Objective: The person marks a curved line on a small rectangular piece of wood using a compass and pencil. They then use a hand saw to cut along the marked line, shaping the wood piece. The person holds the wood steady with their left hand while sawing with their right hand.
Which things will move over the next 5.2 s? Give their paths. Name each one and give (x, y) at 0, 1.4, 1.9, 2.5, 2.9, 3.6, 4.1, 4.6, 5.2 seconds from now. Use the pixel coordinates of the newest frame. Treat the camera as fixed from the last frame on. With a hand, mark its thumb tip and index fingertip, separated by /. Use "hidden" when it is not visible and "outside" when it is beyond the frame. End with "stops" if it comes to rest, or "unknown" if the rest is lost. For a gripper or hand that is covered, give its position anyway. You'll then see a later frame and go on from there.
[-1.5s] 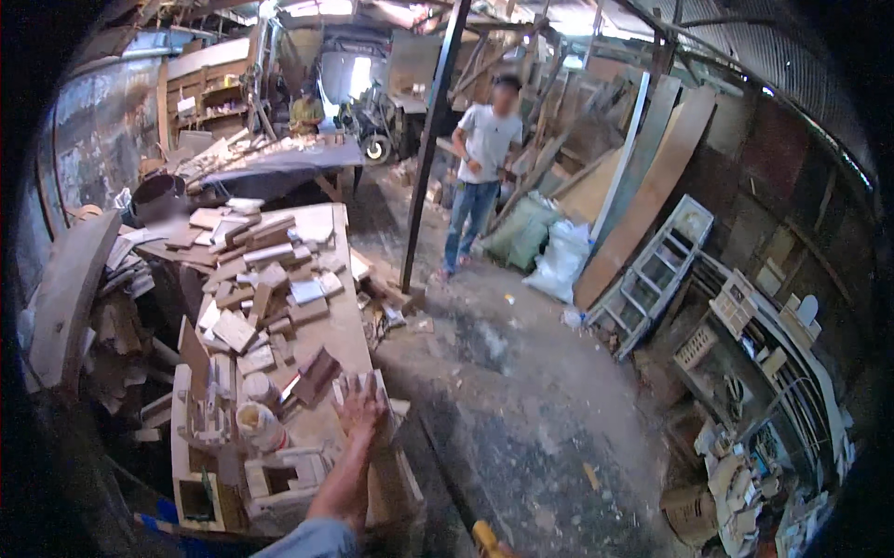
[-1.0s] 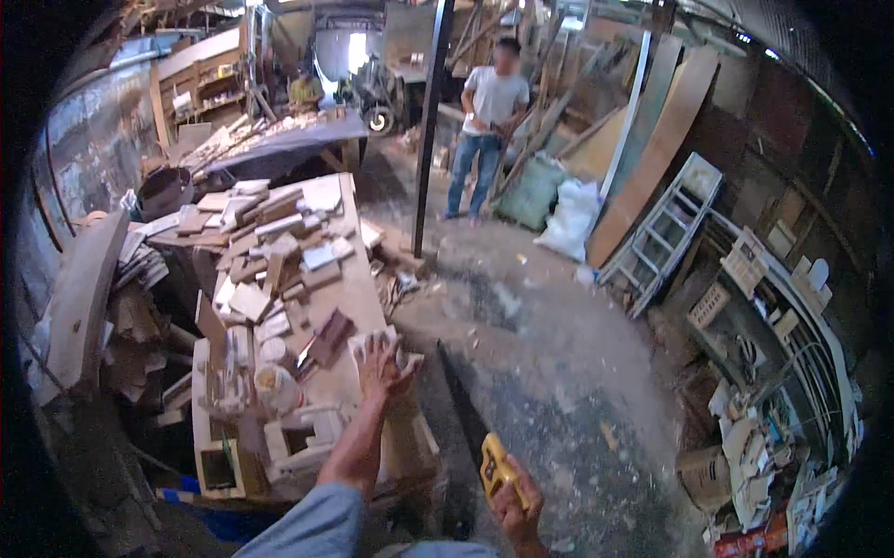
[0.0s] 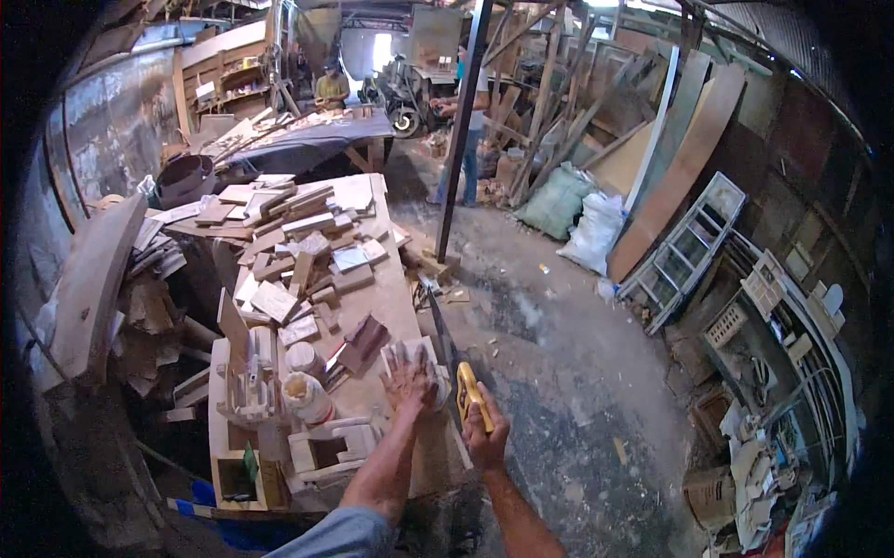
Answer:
hand saw with yellow handle: (457, 365) (510, 483) (466, 374) (455, 377) (459, 382) (479, 454) (485, 484) (465, 380) (457, 377)
right hand: (472, 404)/(476, 385) (536, 533)/(539, 506) (479, 418)/(487, 396) (476, 411)/(477, 389) (475, 419)/(478, 395) (504, 511)/(506, 486) (506, 550)/(516, 527) (482, 416)/(487, 397) (468, 412)/(472, 394)

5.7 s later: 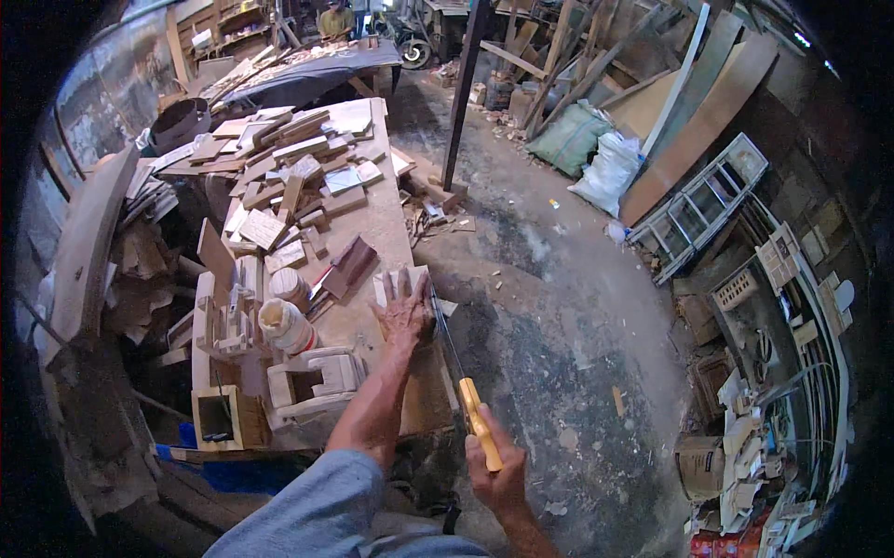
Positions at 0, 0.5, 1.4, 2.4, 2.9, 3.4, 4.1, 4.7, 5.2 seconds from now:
hand saw with yellow handle: (462, 374) (457, 323) (464, 350) (457, 359) (446, 322) (440, 326) (436, 306) (452, 331) (441, 337)
small rectangular wood piece with marked circle: (405, 299) (401, 300) (403, 296) (394, 299) (401, 298) (388, 298) (386, 296) (401, 298) (392, 299)
left hand: (427, 297)/(424, 273) (423, 299)/(418, 276) (427, 289)/(421, 264) (418, 293)/(412, 268) (428, 290)/(421, 266) (428, 296)/(422, 273) (421, 300)/(413, 277) (424, 289)/(415, 269) (414, 288)/(405, 268)
right hand: (474, 441)/(486, 410) (468, 341)/(474, 326) (477, 388)/(487, 366) (458, 406)/(469, 381) (453, 364)/(462, 343) (449, 374)/(457, 353) (437, 323)/(444, 312) (461, 350)/(469, 333) (455, 371)/(462, 354)

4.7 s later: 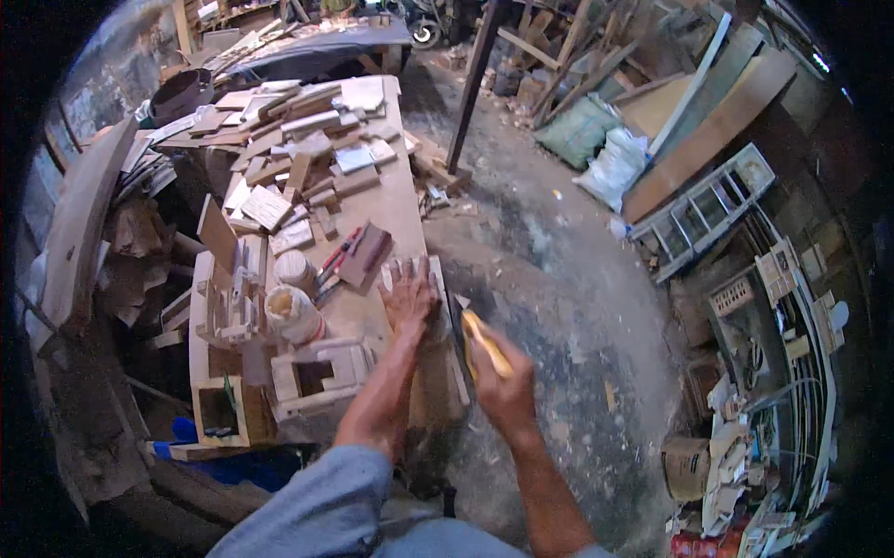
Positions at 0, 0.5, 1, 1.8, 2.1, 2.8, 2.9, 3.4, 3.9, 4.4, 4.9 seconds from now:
hand saw with yellow handle: (467, 326) (453, 332) (473, 357) (532, 388) (560, 364) (534, 377) (535, 376) (531, 370) (534, 368) (544, 378) (540, 357)
small rectangular wood piece with marked circle: (418, 292) (410, 293) (415, 297) (449, 306) (495, 318) (495, 318) (495, 318) (410, 304) (412, 309) stops
left hand: (430, 279)/(421, 258) (420, 278)/(412, 256) (416, 282)/(408, 259) (436, 344)/(393, 313) (427, 347)/(383, 329) unknown
right hand: (477, 347)/(483, 329) (467, 367)/(473, 349) (488, 386)/(491, 367) (554, 416)/(556, 403) (577, 385)/(574, 374) (556, 391)/(556, 377) (551, 391)/(552, 376) (550, 387)/(549, 374) (548, 388)/(550, 373) (558, 397)/(559, 386) (561, 386)/(562, 367)

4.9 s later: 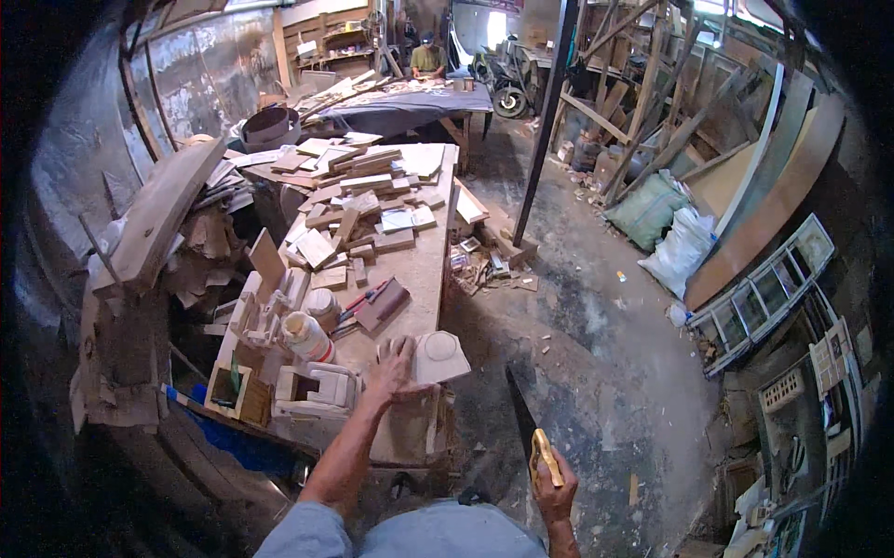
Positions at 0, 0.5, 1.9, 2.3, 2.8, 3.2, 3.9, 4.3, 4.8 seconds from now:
hand saw with yellow handle: (531, 430) (492, 401) (446, 428) (442, 434) (443, 433) (453, 440) (444, 427) (443, 434) (444, 422)
left hand: (431, 391)/(409, 338) (442, 388)/(412, 336) (433, 356)/(424, 341) stops
right hand: (542, 463)/(552, 446) (511, 454)/(524, 429) (448, 486)/(466, 460) (445, 491)/(459, 465) (446, 492)/(460, 468) (458, 496)/(472, 471) (448, 487)/(463, 462) (446, 495)/(459, 471) (446, 478)/(461, 455)

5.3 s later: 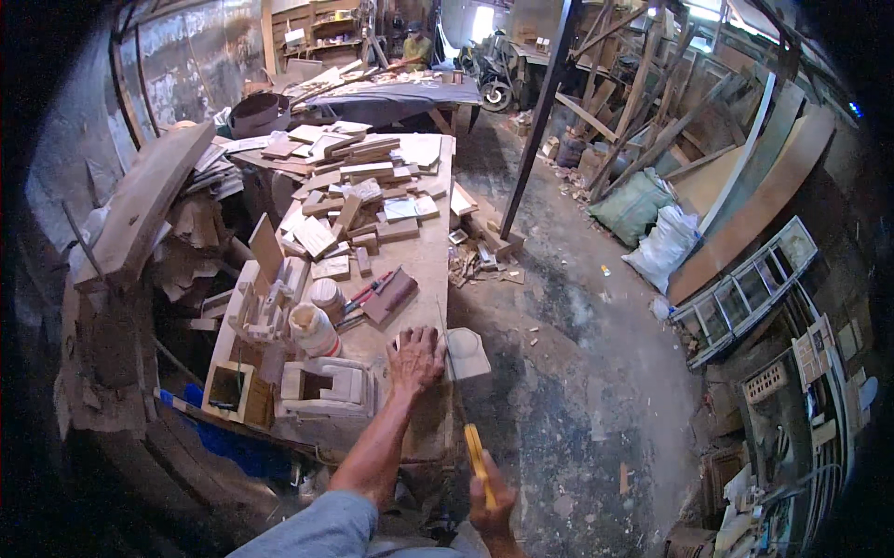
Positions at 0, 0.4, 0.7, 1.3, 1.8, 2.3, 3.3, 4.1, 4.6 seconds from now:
hand saw with yellow handle: (467, 421) (466, 433) (464, 431) (457, 401) (463, 431) (457, 378) (468, 430) (471, 432) (458, 375)
right hand: (473, 475)/(483, 451) (474, 482)/(482, 457) (470, 487)/(482, 462) (463, 460)/(471, 436) (466, 480)/(477, 455) (463, 435)/(473, 411) (473, 479)/(483, 452) (479, 490)/(484, 466) (463, 439)/(468, 414)

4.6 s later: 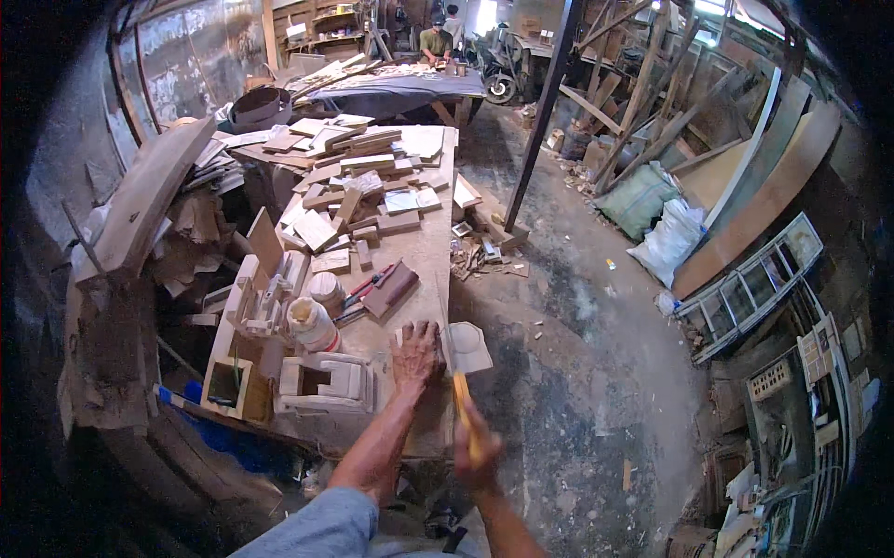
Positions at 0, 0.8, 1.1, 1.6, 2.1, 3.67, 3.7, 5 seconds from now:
hand saw with yellow handle: (457, 371) (456, 363) (467, 422) (453, 355) (453, 374) (456, 370) (460, 386) (455, 357)
right hand: (462, 436)/(468, 410) (465, 428)/(471, 402) (471, 471)/(478, 448) (459, 408)/(465, 384) (463, 429)/(469, 404) (467, 438)/(471, 413) (467, 444)/(472, 419) (453, 402)/(464, 379)

